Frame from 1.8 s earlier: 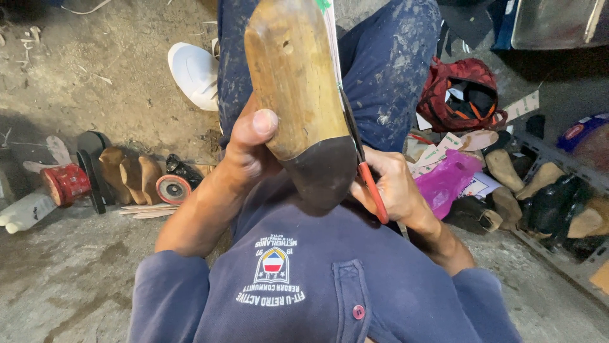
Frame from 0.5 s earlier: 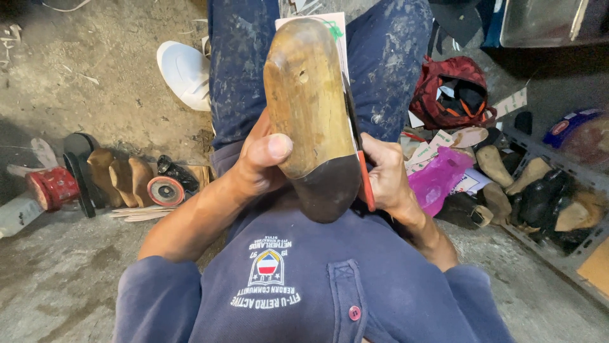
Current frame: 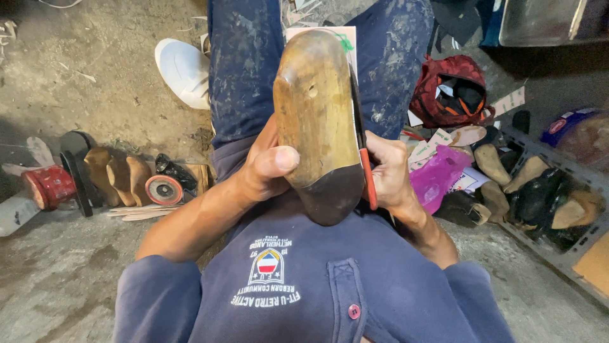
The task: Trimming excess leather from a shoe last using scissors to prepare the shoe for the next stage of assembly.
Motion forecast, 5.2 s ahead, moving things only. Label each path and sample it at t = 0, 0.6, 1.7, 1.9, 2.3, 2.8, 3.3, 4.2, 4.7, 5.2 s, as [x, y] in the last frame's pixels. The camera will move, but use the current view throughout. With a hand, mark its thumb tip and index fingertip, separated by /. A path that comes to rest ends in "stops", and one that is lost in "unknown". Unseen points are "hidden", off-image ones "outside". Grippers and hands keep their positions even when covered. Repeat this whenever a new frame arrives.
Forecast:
wooden shoe last with dark leather and white insole: [320, 126] [322, 131] [293, 84] [272, 109] [294, 136] [292, 142] [298, 154] [301, 181] [302, 197] [309, 206]
red-handled scissors: [364, 145] [365, 117] [357, 118] [347, 137] [341, 132] [343, 133] [353, 135] [361, 158] [369, 173] [380, 178]
left hand: [301, 158]/[334, 98] [302, 156]/[336, 102] [257, 102]/[243, 30] [231, 100]/[264, 32] [261, 149]/[306, 65] [258, 160]/[313, 70] [265, 205]/[326, 90] [287, 251]/[329, 137] [296, 259]/[333, 159] [307, 260]/[336, 168]
right hand: [338, 161]/[356, 161] [331, 138]/[354, 141] [321, 162]/[332, 112] [316, 175]/[337, 152] [338, 167]/[320, 135] [329, 164]/[325, 133] [333, 178]/[361, 147] [340, 197]/[379, 159] [354, 210]/[379, 163] [378, 194]/[390, 167]

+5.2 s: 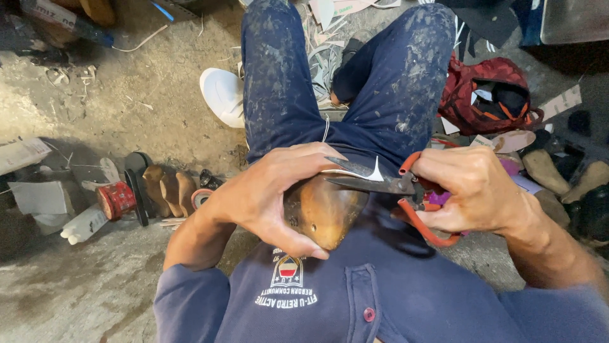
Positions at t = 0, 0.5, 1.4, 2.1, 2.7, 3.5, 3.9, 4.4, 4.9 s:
wooden shoe last with dark leather and white insole: [327, 212] [332, 210] [284, 79] [252, 77] [247, 78] [245, 93] [246, 101] [267, 107] [277, 109]
red-handled scissors: [402, 187] [397, 188] [420, 67] [356, 135] [380, 129] [362, 157] [364, 165] [370, 177] [364, 178]
left hand: [327, 261]/[352, 177] [329, 256]/[355, 184] [283, 142]/[313, 95] [251, 127]/[278, 82] [255, 128]/[274, 87] [264, 157]/[266, 97] [271, 168]/[268, 105] [298, 183]/[303, 129] [303, 186]/[304, 117]
right hand: [400, 202]/[412, 176] [395, 203]/[402, 179] [382, 98]/[400, 99] [330, 167]/[361, 143] [356, 154]/[372, 139] [344, 172]/[375, 172] [349, 182]/[375, 181] [359, 199]/[378, 200] [350, 198]/[362, 200]

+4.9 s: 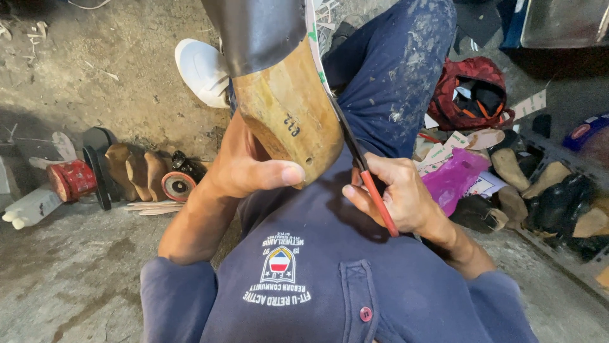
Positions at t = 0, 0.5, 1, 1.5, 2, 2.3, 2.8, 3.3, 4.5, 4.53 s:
wooden shoe last with dark leather and white insole: [279, 84] [290, 95] [304, 89] [308, 91] [311, 95] [311, 96] [316, 100] [322, 101] [340, 111] [340, 111]
red-handled scissors: [363, 167] [367, 175] [364, 163] [366, 163] [367, 160] [369, 160] [372, 157] [375, 160] [380, 139] [380, 138]
left hand: [302, 172]/[307, 96] [261, 160]/[292, 66] [292, 86]/[303, 47] [294, 95]/[304, 51] [294, 95]/[310, 62] [296, 101]/[313, 65] [301, 107]/[315, 68] [310, 110]/[325, 70] [336, 127]/[339, 100] [336, 127]/[339, 100]
right hand: [347, 187]/[359, 189] [351, 186]/[377, 196] [348, 182]/[363, 187] [351, 178]/[376, 187] [352, 170]/[376, 182] [358, 170]/[382, 176] [356, 167]/[383, 173] [353, 165]/[382, 176] [349, 150]/[365, 153] [351, 151]/[366, 154]

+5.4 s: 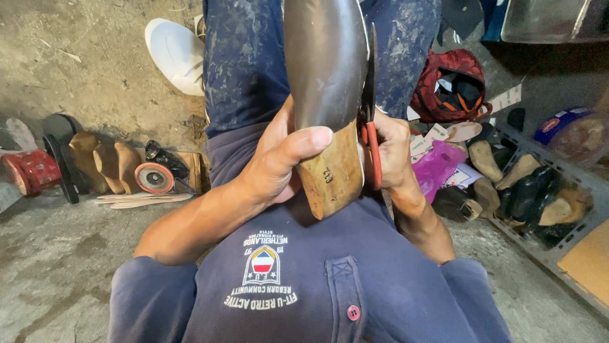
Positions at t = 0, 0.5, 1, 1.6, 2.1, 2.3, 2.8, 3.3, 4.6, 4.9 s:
wooden shoe last with dark leather and white insole: [327, 105] [327, 106] [316, 56] [305, 44] [289, 80] [281, 84] [281, 94] [289, 97] [305, 107] [306, 112]
red-handled scissors: [370, 116] [375, 119] [397, 108] [385, 102] [366, 115] [377, 123] [366, 161] [361, 170] [369, 158] [368, 159]
left hand: [332, 134]/[332, 89] [327, 144]/[332, 93] [242, 79]/outside [233, 14]/outside [253, 47]/[290, 7] [253, 54]/[272, 25] [257, 65]/[268, 19] [268, 69]/[279, 27] [289, 91]/[295, 45] [289, 89]/[301, 54]
right hand: [343, 137]/[365, 145] [355, 138]/[366, 148] [349, 159]/[354, 119] [353, 128]/[351, 119] [350, 160]/[327, 122] [353, 157]/[359, 156] [353, 190]/[368, 190] [349, 184]/[378, 190] [350, 174]/[371, 178] [353, 174]/[373, 178]

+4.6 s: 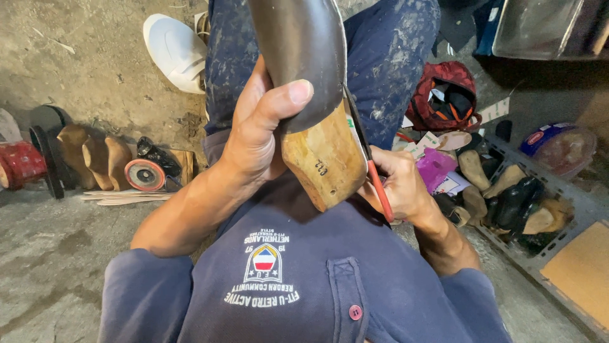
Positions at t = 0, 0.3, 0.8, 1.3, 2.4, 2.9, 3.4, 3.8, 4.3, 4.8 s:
wooden shoe last with dark leather and white insole: [314, 105] [315, 110] [320, 115] [322, 123] [329, 115] [330, 114] [329, 115] [330, 115] [326, 113] [324, 106]
red-handled scissors: [369, 160] [369, 160] [370, 162] [370, 157] [372, 138] [371, 135] [391, 118] [375, 132] [377, 131] [372, 125]
left hand: [302, 88]/[306, 45] [301, 86]/[312, 54] [308, 100]/[318, 64] [308, 107]/[320, 75] [324, 115]/[326, 75] [326, 117]/[328, 75] [325, 121]/[333, 74] [326, 121]/[330, 70] [322, 120]/[326, 72] [325, 133]/[320, 69]
right hand: [350, 174]/[370, 179] [353, 175]/[372, 179] [345, 179]/[370, 179] [345, 174]/[365, 178] [355, 152]/[363, 156] [353, 152]/[360, 156] [361, 145]/[364, 142] [354, 148]/[363, 150] [365, 145]/[376, 155] [361, 143]/[380, 142]

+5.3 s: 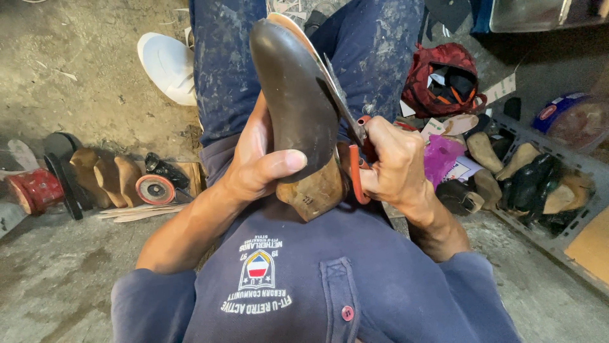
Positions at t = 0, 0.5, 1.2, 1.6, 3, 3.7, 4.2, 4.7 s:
wooden shoe last with dark leather and white insole: [301, 116] [303, 111] [300, 61] [302, 57] [303, 136] [296, 186] [302, 181] [279, 80]
red-handled scissors: [357, 131] [359, 126] [365, 111] [383, 99] [404, 94] [379, 164] [422, 151] [401, 82]
left hand: [299, 157]/[301, 80] [302, 153]/[300, 70] [224, 16]/[284, 9] [232, 24]/[272, 5] [318, 187]/[302, 83] [310, 233]/[314, 146] [309, 231]/[319, 142] [225, 75]/[283, 72]
right hand: [347, 143]/[377, 152] [353, 141]/[380, 146] [346, 144]/[336, 129] [354, 120]/[357, 139] [361, 136]/[368, 90] [362, 206]/[397, 150] [408, 169]/[461, 150] [387, 106]/[403, 106]

